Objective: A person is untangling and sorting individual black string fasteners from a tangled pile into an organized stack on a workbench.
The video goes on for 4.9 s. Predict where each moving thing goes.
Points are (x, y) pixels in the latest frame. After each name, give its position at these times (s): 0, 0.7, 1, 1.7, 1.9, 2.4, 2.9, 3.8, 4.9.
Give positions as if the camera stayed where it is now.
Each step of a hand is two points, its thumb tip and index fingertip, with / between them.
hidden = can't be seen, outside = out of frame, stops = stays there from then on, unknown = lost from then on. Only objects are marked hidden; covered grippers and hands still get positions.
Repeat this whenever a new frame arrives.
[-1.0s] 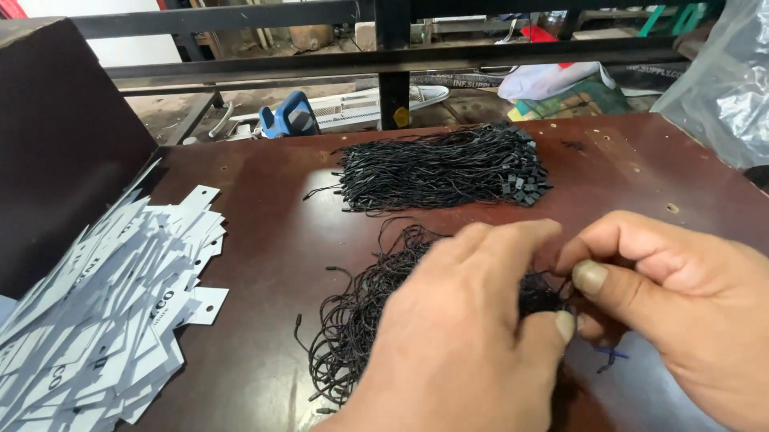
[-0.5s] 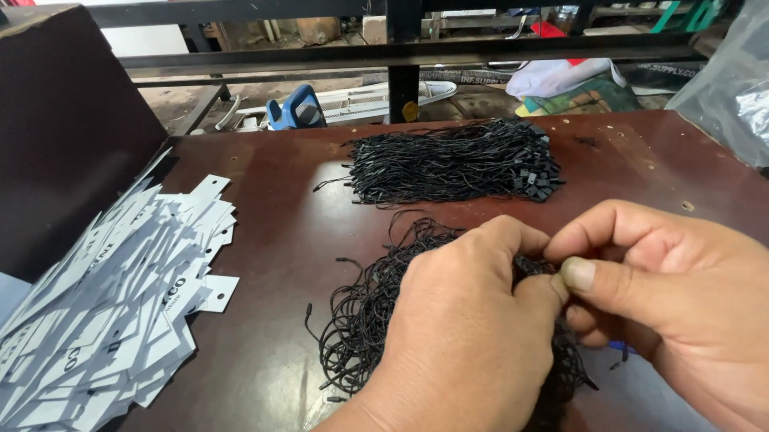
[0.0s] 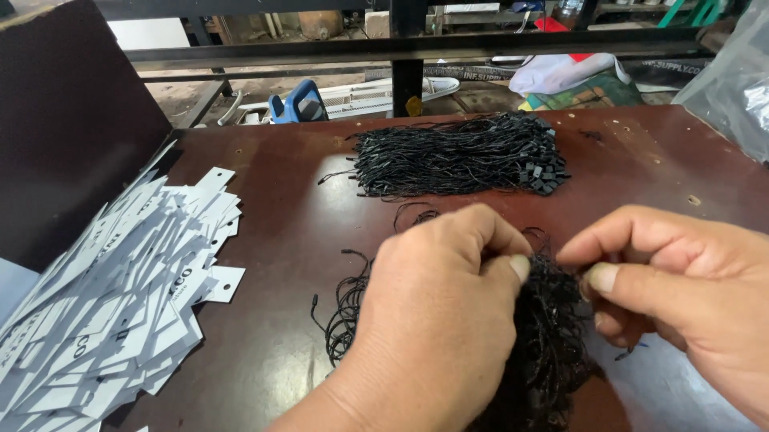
black string fastener: (555, 264) (590, 197) (611, 212) (546, 204) (563, 196) (586, 186) (580, 212) (555, 208) (471, 130)
left hand: (516, 259)/(526, 269) (557, 228)/(553, 257) (579, 249)/(581, 268) (473, 186)/(474, 153) (489, 198)/(506, 175) (532, 158)/(531, 180) (499, 257)/(485, 265) (554, 222)/(473, 134) (371, 138)/(374, 162)
right hand: (590, 272)/(568, 258) (665, 166)/(641, 160) (653, 178)/(632, 164) (618, 217)/(600, 223) (626, 216)/(609, 217) (641, 214)/(626, 216) (677, 201)/(666, 196) (581, 161)/(562, 164) (570, 123)/(572, 116)

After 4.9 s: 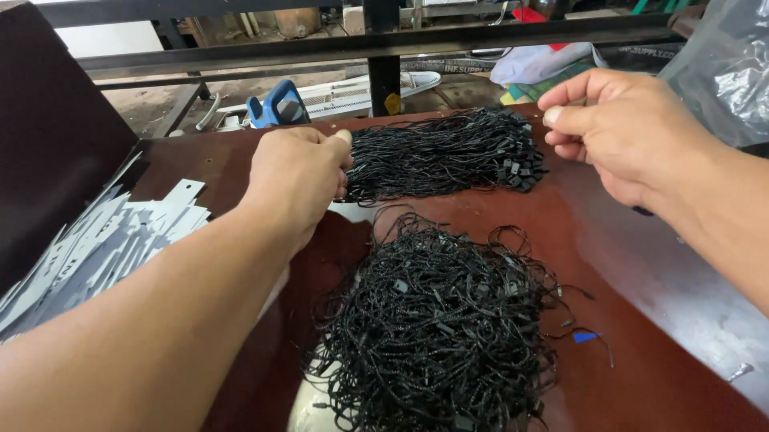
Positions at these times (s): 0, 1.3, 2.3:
left hand: (343, 142)/(349, 167) (343, 170)/(346, 165) (423, 283)/(418, 273)
right hand: (547, 117)/(549, 111) (555, 167)/(541, 155) (538, 289)/(521, 276)

